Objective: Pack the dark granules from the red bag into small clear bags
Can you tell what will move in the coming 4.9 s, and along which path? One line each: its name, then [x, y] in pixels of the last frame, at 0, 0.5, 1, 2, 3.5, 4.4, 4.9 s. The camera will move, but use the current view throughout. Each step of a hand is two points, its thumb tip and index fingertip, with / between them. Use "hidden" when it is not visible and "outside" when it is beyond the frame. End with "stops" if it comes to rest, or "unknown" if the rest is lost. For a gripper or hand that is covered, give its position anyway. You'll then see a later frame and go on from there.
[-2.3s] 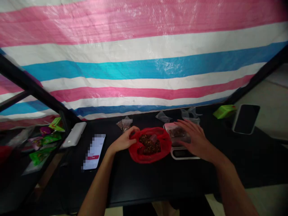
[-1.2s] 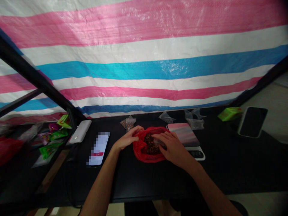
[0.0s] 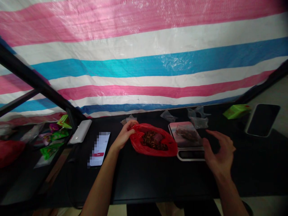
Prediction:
small clear zip bag: [186, 134] [186, 134] [186, 134] [151, 130] [149, 131] stops
left hand: [137, 132]/[137, 124] [145, 140]/[145, 126] [145, 137]/[145, 127] [145, 129]/[147, 126] stops
right hand: [204, 138]/[206, 131] [208, 140]/[209, 136] [183, 136]/[185, 121] [150, 129]/[148, 123] [153, 123]/[154, 114] [152, 126]/[151, 118] [151, 126]/[151, 118]

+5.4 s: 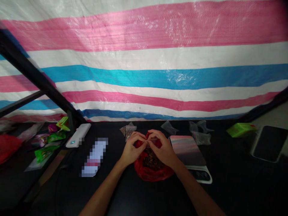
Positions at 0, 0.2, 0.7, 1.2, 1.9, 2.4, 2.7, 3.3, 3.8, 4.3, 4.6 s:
small clear zip bag: [148, 145] [149, 145] [139, 135] [123, 132] [122, 137] stops
small clear zip bag: [169, 127] [169, 127] [169, 127] [164, 126] [141, 136] [145, 141] [145, 147] [142, 143] [136, 141] [136, 143] [135, 143]
small clear plastic scoop cup: hidden hidden [156, 150] [156, 150] hidden hidden hidden [155, 146] [154, 148] [157, 162] [155, 161]
left hand: [147, 142]/[146, 145] [148, 143]/[146, 146] [130, 130]/[132, 133] [122, 128]/[120, 122] [141, 137]/[141, 130] [149, 146]/[149, 134] [148, 144]/[151, 139] [147, 151]/[146, 140] [144, 145]/[145, 142] [147, 148]/[147, 143] [146, 146]/[147, 142]
right hand: [150, 141]/[148, 132] [150, 142]/[146, 136] [159, 132]/[159, 124] [165, 130]/[163, 127] [150, 145]/[144, 142] [153, 141]/[150, 141] [152, 143]/[148, 142] [160, 149]/[153, 144] [158, 156]/[152, 146] [163, 167]/[156, 158] [158, 162]/[154, 155]

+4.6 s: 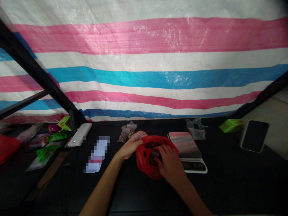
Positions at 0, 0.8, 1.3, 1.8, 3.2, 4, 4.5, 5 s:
small clear zip bag: [138, 137] [140, 136] [139, 133] [142, 137] [145, 140] [142, 140] [137, 136] [138, 138]
small clear plastic scoop cup: [155, 155] [158, 148] [158, 140] [151, 135] [152, 139] [162, 140] [160, 138] [163, 150]
left hand: [148, 141]/[148, 137] [148, 139]/[150, 136] [145, 135]/[143, 127] [145, 139]/[147, 130] [152, 144]/[151, 136] [145, 145]/[146, 141] [141, 141]/[142, 137] [141, 142]/[142, 140]
right hand: [158, 157]/[154, 150] [157, 147]/[158, 141] [158, 145]/[160, 137] [154, 139]/[150, 131] [157, 145]/[154, 136] [165, 141]/[162, 137] [166, 141]/[163, 135] [169, 154]/[163, 149]

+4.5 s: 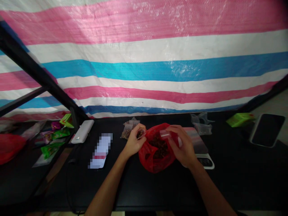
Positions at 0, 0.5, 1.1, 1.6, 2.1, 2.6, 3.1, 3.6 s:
red plastic bag of dark granules: [158, 149] [159, 153] [157, 152] [158, 153] [157, 148] [158, 145] stops
small clear zip bag: [140, 133] [141, 135] [139, 136] [143, 137] [142, 134] [141, 132] [141, 133] [148, 138]
small clear plastic scoop cup: [165, 134] [167, 146] [166, 150] [162, 148] [161, 144] [158, 139] [158, 134] [153, 137]
left hand: [145, 138]/[145, 134] [144, 138]/[146, 137] [144, 134]/[145, 136] [146, 138]/[148, 135] [147, 136]/[147, 133] [148, 135]/[147, 133] [148, 131]/[145, 130] [152, 139]/[151, 138]
right hand: [172, 137]/[169, 132] [174, 150]/[167, 146] [172, 152]/[165, 147] [167, 151]/[161, 143] [162, 146]/[159, 140] [160, 145]/[156, 137] [161, 138]/[159, 131] [158, 143]/[151, 135]

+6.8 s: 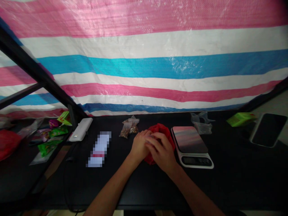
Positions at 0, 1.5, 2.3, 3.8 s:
small clear zip bag: hidden [141, 130] [147, 136] [186, 140]
small clear plastic scoop cup: [152, 139] [157, 132] [153, 135] [154, 132]
right hand: [149, 142]/[146, 136] [161, 136]/[158, 129] [158, 138]/[153, 131] [193, 131]/[188, 129]

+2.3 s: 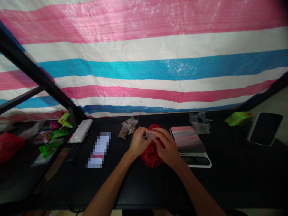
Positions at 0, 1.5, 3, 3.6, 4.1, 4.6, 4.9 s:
red plastic bag of dark granules: [153, 149] [154, 141] [153, 140] [155, 141] [151, 140] [149, 141] [148, 141]
small clear zip bag: [145, 136] [184, 140] [180, 139] [183, 136] [161, 138] [156, 142] [156, 141]
left hand: [152, 137]/[150, 136] [141, 133]/[143, 123] [140, 131]/[141, 122] [146, 142]/[145, 124] [140, 135]/[141, 124] [140, 136]/[143, 126] [140, 136]/[144, 127]
right hand: [156, 138]/[151, 131] [190, 131]/[185, 129] [172, 134]/[172, 132] [180, 130]/[188, 125] [160, 140]/[158, 129] [157, 145]/[150, 134] [157, 144]/[150, 133]

